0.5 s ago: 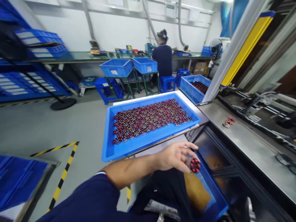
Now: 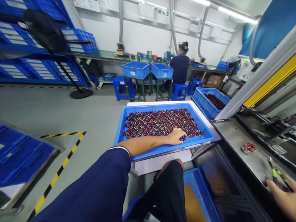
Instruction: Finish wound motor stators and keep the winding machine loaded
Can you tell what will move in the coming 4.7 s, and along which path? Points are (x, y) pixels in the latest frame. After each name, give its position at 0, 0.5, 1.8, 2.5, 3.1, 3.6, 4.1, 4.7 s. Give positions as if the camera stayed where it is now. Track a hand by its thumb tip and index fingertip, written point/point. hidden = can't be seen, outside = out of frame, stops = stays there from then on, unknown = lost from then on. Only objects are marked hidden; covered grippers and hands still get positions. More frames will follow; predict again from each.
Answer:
copper-wound motor stator: (247, 149) (247, 149) outside outside outside outside outside outside
left hand: (186, 140)/(186, 136) (192, 138)/(192, 127) outside outside outside outside outside outside

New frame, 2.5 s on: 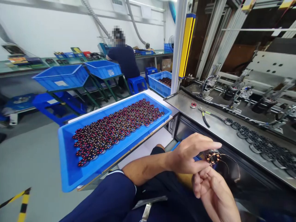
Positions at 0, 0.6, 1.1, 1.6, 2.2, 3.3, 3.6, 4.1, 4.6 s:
copper-wound motor stator: (213, 157) (205, 147) (204, 153) (204, 148) (203, 155) (200, 156) (200, 154) (202, 157) (203, 158)
left hand: (211, 160)/(221, 147) (206, 161)/(207, 132) (208, 170)/(206, 136) (212, 165)/(211, 142) (211, 170)/(212, 150) (205, 172)/(207, 149) (207, 169)/(208, 147) (206, 172)/(210, 151) (205, 171)/(210, 149)
right hand: (210, 176)/(200, 177) (215, 175)/(205, 170) (213, 165)/(212, 181) unknown

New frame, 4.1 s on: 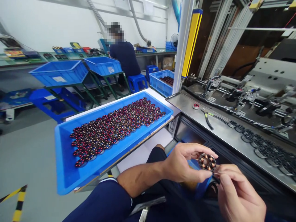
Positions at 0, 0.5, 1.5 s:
copper-wound motor stator: (208, 163) (209, 164) (218, 174)
left hand: (214, 181)/(218, 158) (212, 179)/(218, 155) (225, 194)/(225, 168)
right hand: (221, 175)/(221, 178) (216, 178)/(217, 181) (227, 183)/(223, 187)

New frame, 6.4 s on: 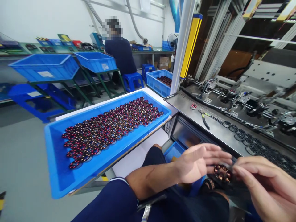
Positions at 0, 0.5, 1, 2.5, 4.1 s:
copper-wound motor stator: (223, 174) (223, 162) (222, 166) (221, 170) (208, 174)
left hand: (207, 149)/(222, 156) (218, 171)/(222, 155) (225, 175)/(223, 159) (217, 183)/(223, 164) (210, 182)/(218, 174)

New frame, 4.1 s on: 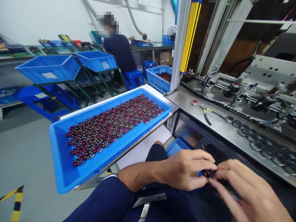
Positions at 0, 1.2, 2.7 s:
green-handled wire cutters: (206, 112) hidden (207, 180)
copper-wound motor stator: (208, 173) (183, 138) (200, 158)
left hand: (211, 181)/(219, 172) (189, 145)/(189, 134) (204, 162)/(205, 156)

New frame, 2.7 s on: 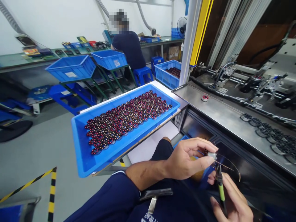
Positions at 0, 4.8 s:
copper-wound motor stator: (211, 157) (178, 148)
left hand: (215, 161)/(217, 155) (173, 159)/(177, 132)

